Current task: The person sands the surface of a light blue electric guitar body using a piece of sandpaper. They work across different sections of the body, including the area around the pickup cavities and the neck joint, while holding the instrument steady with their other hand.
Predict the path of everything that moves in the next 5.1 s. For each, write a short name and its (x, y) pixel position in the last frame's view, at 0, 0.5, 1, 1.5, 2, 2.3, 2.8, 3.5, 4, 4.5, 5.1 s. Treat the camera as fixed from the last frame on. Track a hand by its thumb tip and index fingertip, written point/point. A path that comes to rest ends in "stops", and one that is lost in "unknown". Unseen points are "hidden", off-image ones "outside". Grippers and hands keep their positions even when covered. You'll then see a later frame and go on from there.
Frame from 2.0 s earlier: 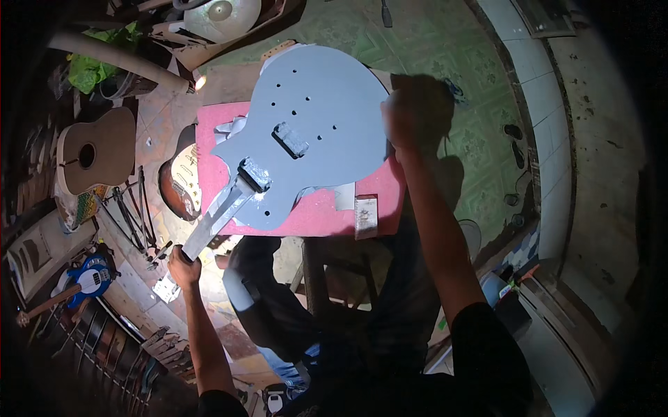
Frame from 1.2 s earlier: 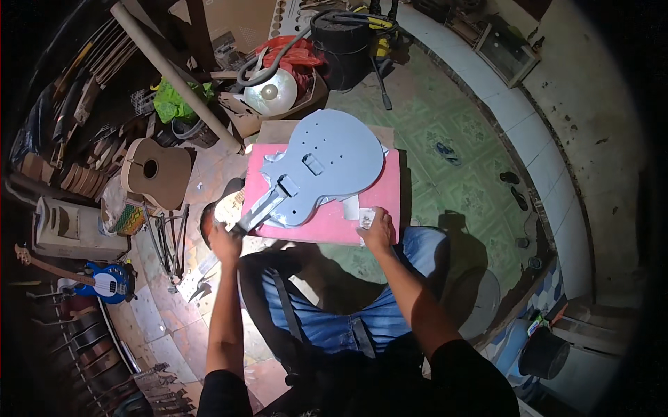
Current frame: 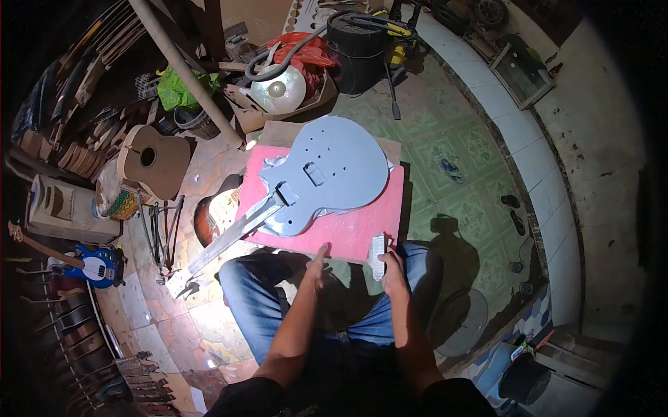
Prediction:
light blue electric guitar: (317, 173) (317, 173) (317, 173) (317, 173) (317, 173) (317, 173) (317, 173) (317, 173) (317, 173) (317, 210) (321, 217)
sanding block: (378, 253) (373, 252) (356, 274) (348, 282) (336, 295) (346, 287) (330, 297) (332, 294) (320, 293) (361, 252) (386, 249)
white sandpaper sheet: hidden hidden hidden hidden (322, 296) (312, 296) (320, 301) (327, 300) (315, 297) (359, 255) (385, 249)
pink foam mat: (339, 229) (341, 234) (330, 260) (318, 278) (323, 289) stops
small wooden work table: (280, 134) (281, 139) (390, 180) (281, 161) stops
left hand: (325, 242)/(329, 253) (317, 243)/(318, 246) (308, 263)/(319, 260) (304, 272)/(306, 279) (321, 301)/(321, 293) (305, 297)/(307, 299) (305, 289)/(312, 281) (317, 294)/(320, 282) (314, 300)/(304, 280) (243, 260)/(229, 238) (245, 277)/(231, 263)
right hand: (378, 256)/(373, 247) (373, 254)/(370, 244) (353, 277)/(351, 274) (349, 287)/(343, 283) (338, 297)/(328, 286) (339, 297)/(352, 273) (329, 312)/(327, 288) (330, 305)/(335, 281) (317, 306)/(321, 282) (352, 255)/(361, 239) (394, 234)/(392, 230)

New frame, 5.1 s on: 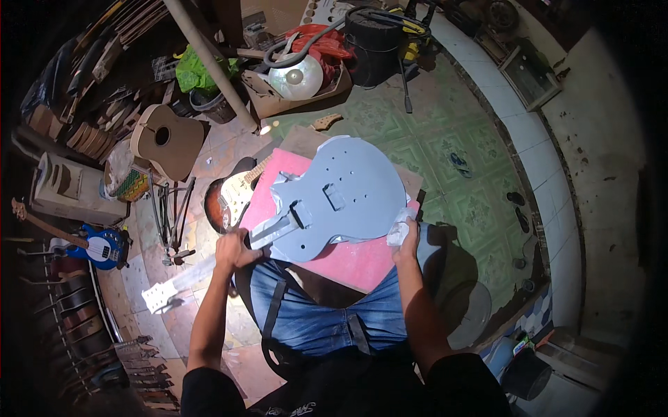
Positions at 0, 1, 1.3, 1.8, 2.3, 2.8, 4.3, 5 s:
light blue electric guitar: (336, 198) (309, 218) (319, 219) (335, 211) stops
sanding block: (399, 231) (402, 210) (405, 237) (359, 239) hidden hidden hidden hidden
white sandpaper sheet: (399, 231) (401, 210) (405, 237) (359, 239) (325, 266) (351, 232) (336, 251) (322, 278)
pink foam mat: (353, 261) (361, 160) (352, 154) (322, 136) stops
left hand: (259, 253)/(245, 240) (251, 304)/(237, 293) (258, 302)/(243, 290) (276, 293)/(262, 281) (294, 285)/(276, 257) (293, 279)/(278, 254) stops
right hand: (407, 217)/(405, 214) (393, 214)/(405, 203) (398, 242)/(406, 226) (351, 250)/(360, 230) (330, 278)/(322, 262) (348, 243)/(347, 224) (337, 265)/(335, 246) (327, 294)/(319, 276)

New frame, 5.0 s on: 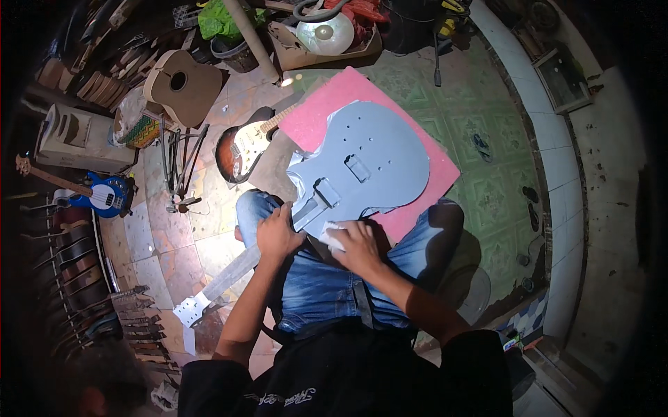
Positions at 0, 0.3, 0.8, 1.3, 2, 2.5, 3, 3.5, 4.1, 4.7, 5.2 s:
white sandpaper sheet: (332, 235) (348, 215) (340, 231) (376, 195) (357, 208) (391, 172) (370, 190) (321, 235) (335, 221) (354, 209) (330, 240)
right hand: (335, 252)/(330, 232) (349, 230)/(350, 210) (341, 249)/(339, 226) (366, 214)/(371, 196) (357, 223)/(360, 199) (383, 184)/(393, 166) (363, 205)/(372, 186) (323, 250)/(325, 228) (328, 234)/(336, 214) (345, 222)/(354, 205) (332, 254)/(329, 235)

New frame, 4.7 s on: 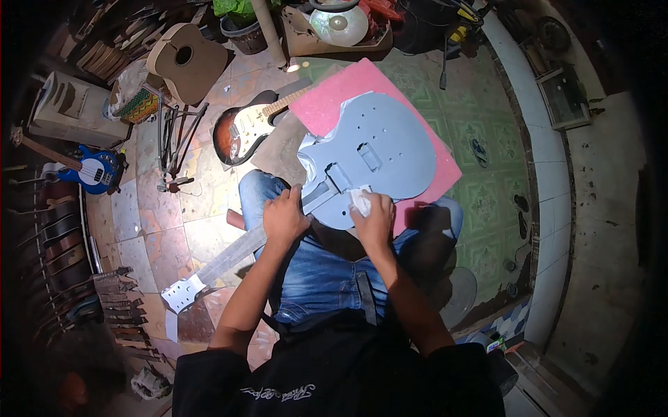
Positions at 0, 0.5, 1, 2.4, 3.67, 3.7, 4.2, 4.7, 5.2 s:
sanding block: hidden hidden hidden hidden (378, 217) (378, 217) (346, 201) hidden hidden
white sandpaper sheet: (360, 200) (334, 229) (360, 212) (327, 228) (376, 218) (375, 218) (345, 202) (370, 198) (348, 210)
left hand: (308, 217)/(297, 189) (306, 216)/(296, 189) (306, 214)/(296, 188) (307, 216)/(296, 189) (346, 247)/(339, 209) (345, 248)/(339, 211) (296, 196)/(283, 192) (304, 199)/(289, 194) (305, 203)/(287, 197)
right hand: (350, 212)/(361, 196) (334, 244)/(334, 224) (358, 225)/(362, 207) (328, 243)/(329, 221) (373, 221)/(385, 206) (371, 221)/(383, 206) (337, 222)/(343, 203) (360, 207)/(372, 191) (342, 224)/(349, 202)

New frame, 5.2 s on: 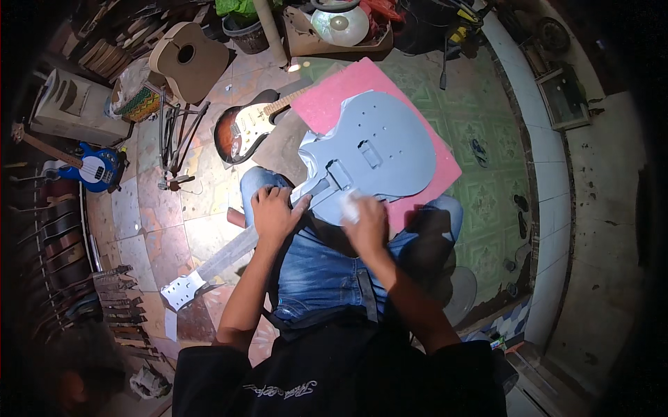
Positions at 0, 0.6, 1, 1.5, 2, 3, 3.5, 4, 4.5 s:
white sandpaper sheet: (350, 206) (348, 213) (365, 193) (410, 166) (373, 186) (428, 152) (384, 167) (429, 153) (409, 151)
left hand: (307, 198)/(289, 193) (308, 198)/(288, 191) (325, 180)/(300, 171) (326, 181)/(300, 175) (326, 188)/(297, 176) (328, 189)/(300, 178) (325, 187)/(297, 173) (331, 188)/(302, 176) (325, 187)/(297, 175)
right hand: (344, 220)/(351, 199) (347, 227)/(349, 204) (362, 208)/(367, 188) (402, 174)/(415, 163) (371, 198)/(380, 178) (420, 157)/(431, 148) (389, 173)/(399, 156) (421, 161)/(431, 151) (402, 161)/(413, 148)

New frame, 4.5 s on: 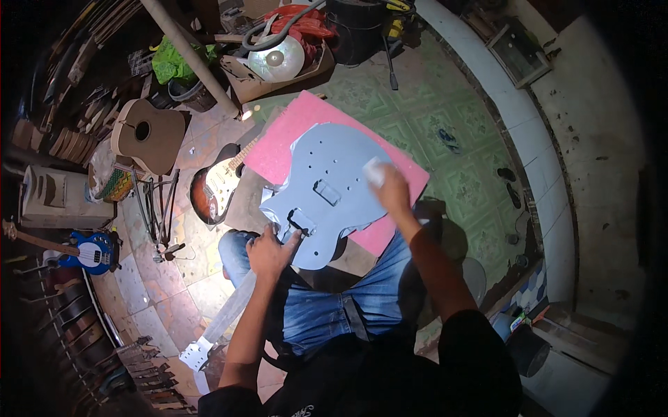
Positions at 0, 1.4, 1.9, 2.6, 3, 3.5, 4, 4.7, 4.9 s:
white sandpaper sheet: (374, 172) (405, 191) (364, 221) (356, 214) (361, 215) (397, 186) (363, 210) (372, 205) (394, 186)
right hand: (369, 184)/(377, 168) (396, 200)/(407, 186) (373, 229)/(376, 210) (369, 220)/(355, 211) (377, 214)/(364, 207) (398, 194)/(396, 182) (378, 213)/(368, 203) (379, 216)/(375, 200) (392, 200)/(395, 182)

